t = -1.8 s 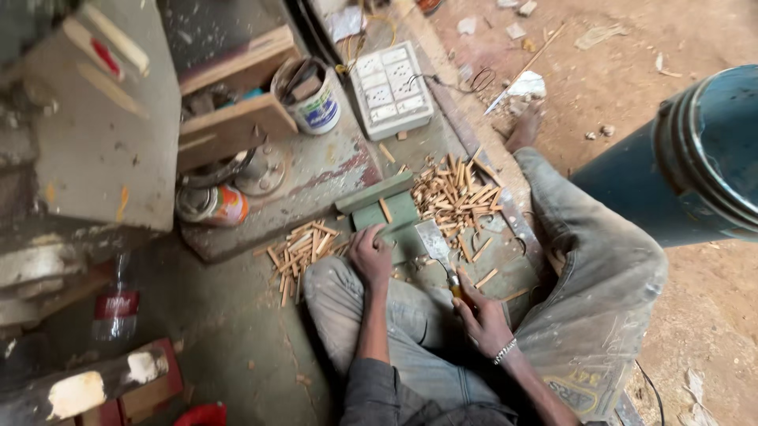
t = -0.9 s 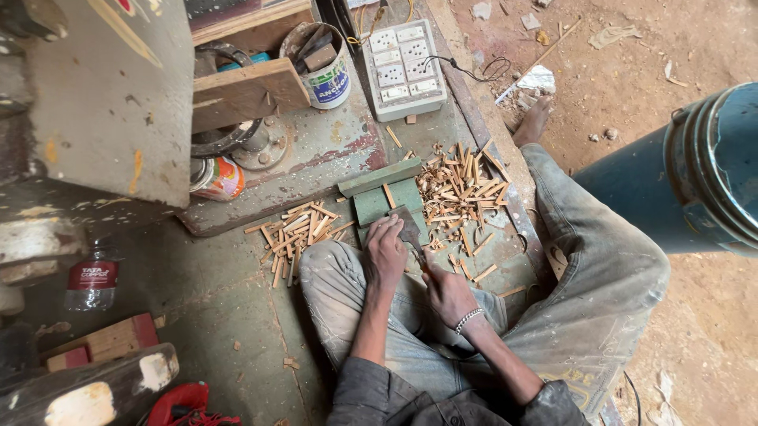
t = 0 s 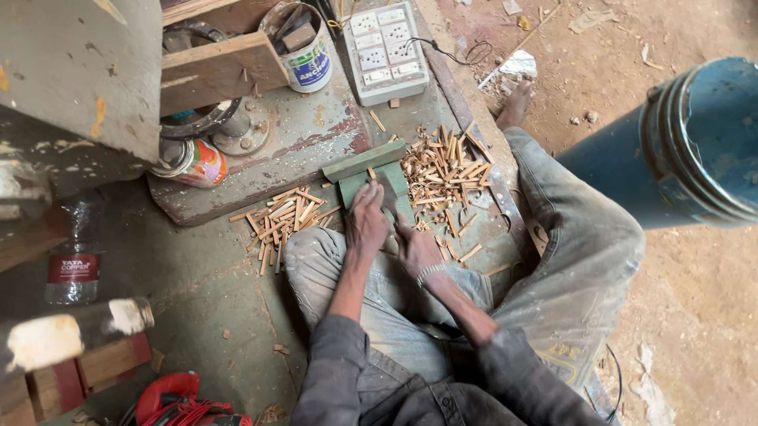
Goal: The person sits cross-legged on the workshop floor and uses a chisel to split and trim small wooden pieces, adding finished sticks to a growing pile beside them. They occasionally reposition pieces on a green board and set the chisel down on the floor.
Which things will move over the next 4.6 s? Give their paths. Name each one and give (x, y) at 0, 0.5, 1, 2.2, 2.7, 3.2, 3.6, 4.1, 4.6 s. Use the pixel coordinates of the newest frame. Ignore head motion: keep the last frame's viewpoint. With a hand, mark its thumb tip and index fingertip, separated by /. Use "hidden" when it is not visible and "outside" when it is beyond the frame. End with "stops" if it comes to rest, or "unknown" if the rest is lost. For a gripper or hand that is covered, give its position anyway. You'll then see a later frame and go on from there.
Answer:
wide chisel with yellow handle: (396, 218) (380, 215) (397, 198) (414, 226) (409, 228) (405, 218) (400, 201) (441, 227) (418, 222)
left hand: (376, 209)/(377, 184) (364, 195)/(367, 168) (372, 177)/(364, 163) (387, 223)/(390, 201) (386, 222)/(389, 201) (384, 218)/(389, 188) (378, 195)/(387, 169) (375, 176)/(372, 179) (370, 160)/(363, 167)
right hand: (397, 234)/(396, 224) (372, 216)/(370, 208) (398, 210)/(399, 187) (420, 251)/(420, 243) (417, 253)/(415, 238) (411, 243)/(408, 221) (402, 215)/(402, 204) (449, 248)/(448, 255) (425, 250)/(426, 233)

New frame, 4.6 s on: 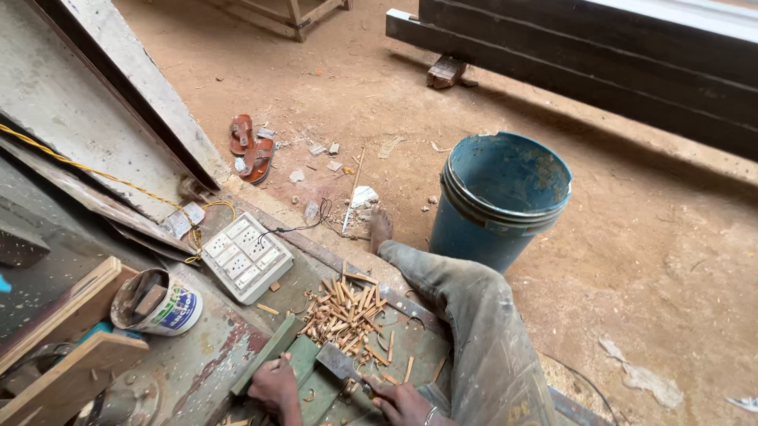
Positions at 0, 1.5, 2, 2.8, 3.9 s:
wide chisel with yellow handle: (358, 379) (347, 393) (339, 385) (368, 364) (343, 393)
left hand: (286, 349)/(284, 360) (336, 383)/(321, 375) (326, 373)/(315, 368) (293, 372)/(294, 374) (333, 382)/(324, 377)
right hand: (379, 402)/(371, 384) (364, 418)/(353, 400) (351, 408)/(342, 389) (381, 380)/(371, 358) (360, 411)/(346, 389)

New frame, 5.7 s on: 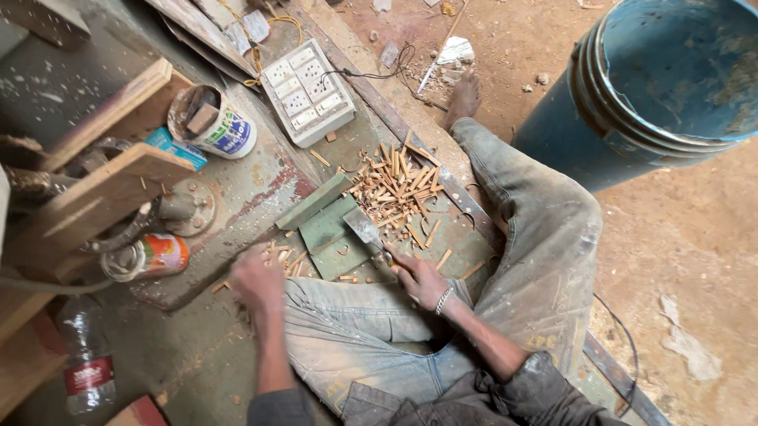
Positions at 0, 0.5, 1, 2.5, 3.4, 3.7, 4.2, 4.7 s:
wide chisel with yellow handle: (379, 251) (364, 248) (378, 260) (374, 255) (375, 242) (373, 255) (374, 254) (361, 234)
small wooden stick: hidden hidden (368, 217) (320, 214) stops
left hand: (275, 253)/(265, 246) (402, 185)/(396, 184) (378, 213)/(372, 206) (357, 244)/(354, 235) (334, 234)/(333, 218) (361, 247)/(356, 234) (361, 242)/(358, 230) (350, 215)/(338, 199)
right hand: (396, 272)/(389, 248) (390, 280)/(385, 273) (391, 273)/(385, 248) (387, 278)/(379, 257) (386, 265)/(379, 243) (386, 279)/(378, 258) (384, 279)/(376, 256) (360, 243)/(359, 235)

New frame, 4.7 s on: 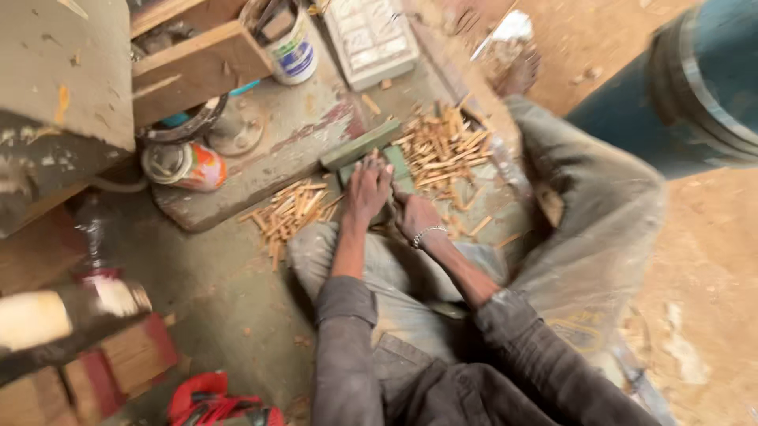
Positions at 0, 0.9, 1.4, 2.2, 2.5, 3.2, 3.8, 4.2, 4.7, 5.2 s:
wide chisel with yellow handle: (394, 192) (406, 202) (398, 193) (386, 178) (405, 176) (422, 195) (422, 204) (409, 209) (410, 212) (403, 204)
left hand: (388, 169)/(376, 154) (386, 202)/(390, 177) (379, 189)/(386, 166) (370, 173)/(357, 140) (380, 164)/(360, 144) (368, 160)/(363, 156) (369, 159)/(371, 166) (392, 196)/(386, 184) (396, 194)/(387, 186) (393, 183)/(381, 170)
right hand: (393, 200)/(392, 193) (412, 220)/(408, 204) (404, 215)/(401, 199) (387, 192)/(384, 171) (412, 194)/(407, 175) (430, 220)/(434, 192) (432, 231)/(434, 205) (420, 236)/(418, 211) (421, 236)/(419, 215) (409, 217)/(408, 205)

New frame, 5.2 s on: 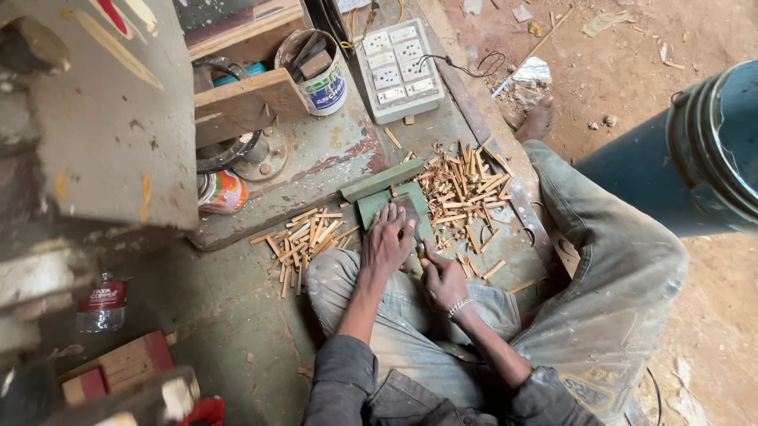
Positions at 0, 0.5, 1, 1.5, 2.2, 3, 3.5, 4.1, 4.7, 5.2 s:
wide chisel with yellow handle: (418, 239) (434, 226) (439, 239) (420, 247) (419, 246) (445, 231) (434, 237) (407, 247) (403, 245) (407, 240)
small wooden stick: (393, 192) (393, 192) (388, 196) (392, 195) (392, 195) (392, 195) (379, 212) hidden hidden hidden
left hand: (410, 218)/(398, 203) (381, 207)/(376, 191) (388, 198)/(383, 202) (402, 223)/(396, 214) (409, 233)/(399, 219) (380, 205)/(384, 187) (374, 202)/(375, 198) (381, 210)/(371, 203) (475, 200)/(468, 189) (374, 201)/(370, 199)
right hand: (423, 252)/(423, 240) (446, 245)/(440, 226) (448, 263)/(447, 238) (430, 270)/(425, 246) (426, 267)/(425, 244) (450, 247)/(446, 226) (441, 260)/(440, 236) (412, 273)/(413, 246) (403, 271)/(407, 255) (413, 262)/(417, 234)

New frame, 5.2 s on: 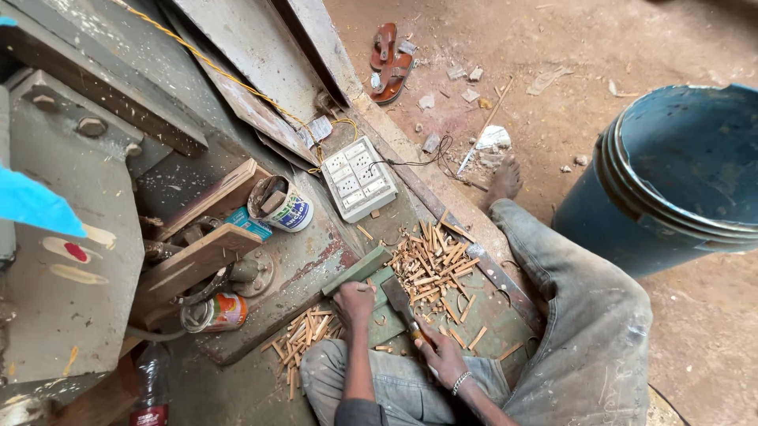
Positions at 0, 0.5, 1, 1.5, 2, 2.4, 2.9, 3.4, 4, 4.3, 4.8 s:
wide chisel with yellow handle: (409, 321) (416, 317) (427, 324) (421, 325) (421, 329) (419, 321) (408, 297) (431, 304) (419, 322) (421, 324) (404, 311)
left hand: (374, 288)/(370, 287) (376, 272)/(371, 278) (377, 299)/(377, 288) (393, 314)/(391, 296) (399, 321)/(392, 297) (397, 313)/(391, 289) (379, 293)/(372, 272) (383, 279)/(380, 279) (394, 304)/(392, 295) (403, 322)/(396, 299) (387, 312)/(383, 285)
right hand: (417, 341)/(417, 313) (426, 338)/(426, 312) (440, 350)/(439, 322) (434, 350)/(429, 323) (432, 350)/(428, 325) (425, 340)/(422, 318) (422, 311)/(415, 301) (444, 332)/(438, 306) (429, 342)/(421, 315) (438, 345)/(430, 323) (415, 324)/(410, 308)

